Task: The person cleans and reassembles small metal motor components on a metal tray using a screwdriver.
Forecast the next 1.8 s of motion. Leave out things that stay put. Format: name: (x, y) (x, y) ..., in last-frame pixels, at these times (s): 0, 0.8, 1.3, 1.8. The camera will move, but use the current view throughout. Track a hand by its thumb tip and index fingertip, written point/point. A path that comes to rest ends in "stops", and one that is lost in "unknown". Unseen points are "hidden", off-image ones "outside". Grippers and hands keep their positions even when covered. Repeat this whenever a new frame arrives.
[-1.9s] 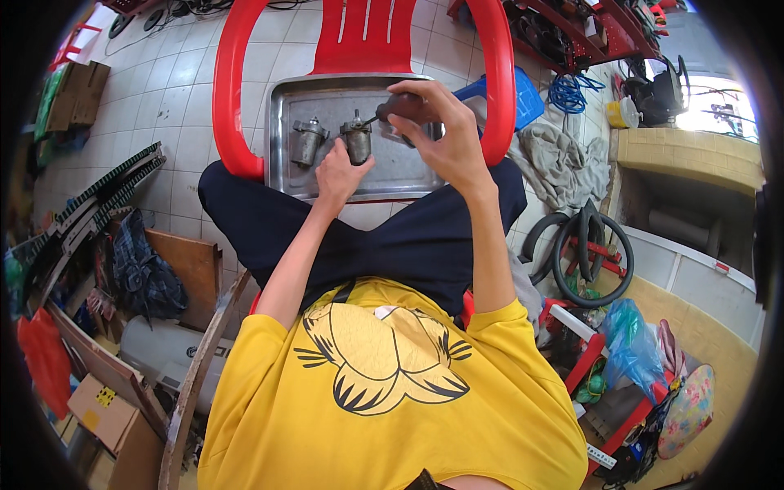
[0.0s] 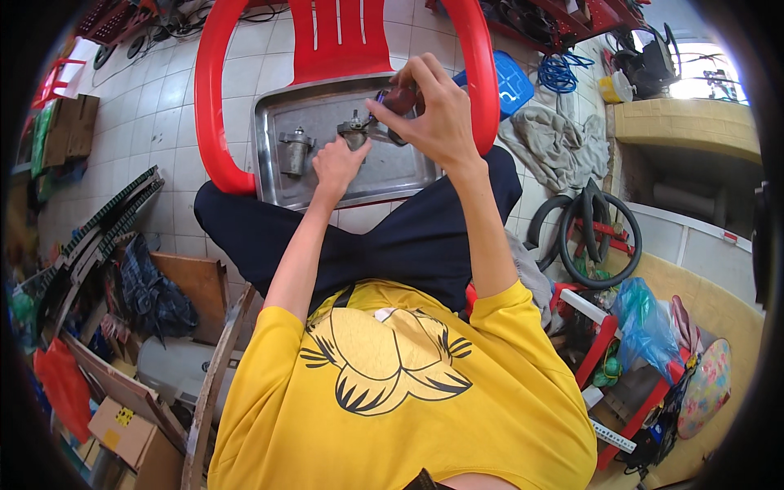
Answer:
screwdriver with dark red handle: (393, 103) (356, 99) (366, 103) (372, 104)
small cylindrical metal motor: (354, 134) (337, 133) (339, 132) hidden
left hand: (371, 143)/(342, 147) (356, 138)/(331, 148) (357, 138)/(331, 146) unknown
right hand: (379, 102)/(391, 83) (346, 116)/(357, 91) (353, 114)/(373, 98) (363, 121)/(374, 94)

